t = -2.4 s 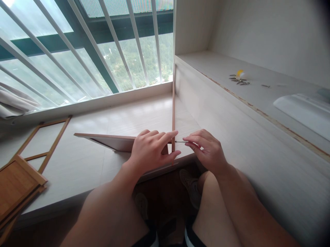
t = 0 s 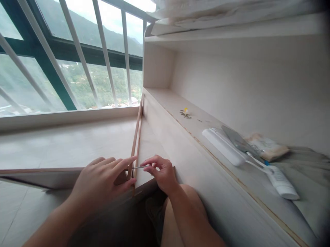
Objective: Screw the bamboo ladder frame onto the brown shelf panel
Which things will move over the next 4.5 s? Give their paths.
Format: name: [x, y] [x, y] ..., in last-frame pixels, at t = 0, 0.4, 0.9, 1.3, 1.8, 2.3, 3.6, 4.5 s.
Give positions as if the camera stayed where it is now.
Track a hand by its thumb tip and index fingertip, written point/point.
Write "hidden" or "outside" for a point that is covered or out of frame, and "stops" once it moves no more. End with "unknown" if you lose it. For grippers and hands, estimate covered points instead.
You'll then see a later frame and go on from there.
brown shelf panel: [59, 178] [60, 179] [72, 197] [72, 197] [72, 197] [63, 188] [69, 186] [70, 186]
bamboo ladder frame: [137, 137] [138, 137] [137, 146] [137, 146] [137, 146] [137, 141] stops
left hand: [133, 177]/[135, 160] [134, 177]/[135, 158] [74, 202]/[73, 178] outside [39, 246]/[44, 234] [128, 163]/[134, 153] [129, 166]/[136, 159] [129, 165]/[137, 158]

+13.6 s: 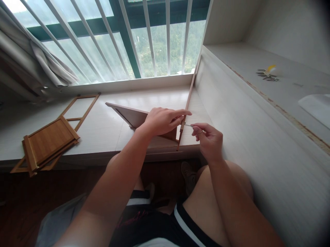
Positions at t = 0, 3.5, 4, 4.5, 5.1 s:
brown shelf panel: [141, 119] [149, 124] [149, 124] [149, 124] [139, 119]

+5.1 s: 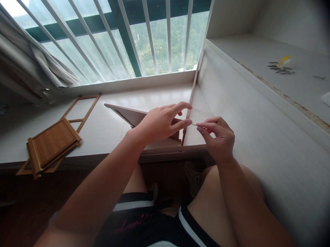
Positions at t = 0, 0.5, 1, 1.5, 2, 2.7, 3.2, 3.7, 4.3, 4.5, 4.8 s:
brown shelf panel: [140, 119] [142, 118] [143, 118] [144, 117] [147, 116] stops
left hand: [191, 123]/[191, 112] [191, 125]/[193, 118] [191, 125]/[192, 120] [190, 124]/[191, 122] stops

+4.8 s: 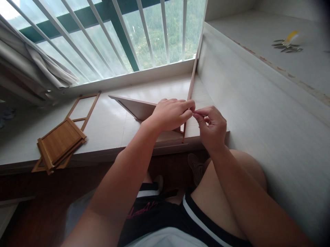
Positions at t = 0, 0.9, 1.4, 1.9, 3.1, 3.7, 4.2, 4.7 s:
right hand: [196, 114]/[195, 115] [197, 113]/[193, 114] [194, 115]/[193, 115] [194, 115]/[194, 115] [201, 116]/[206, 113] stops

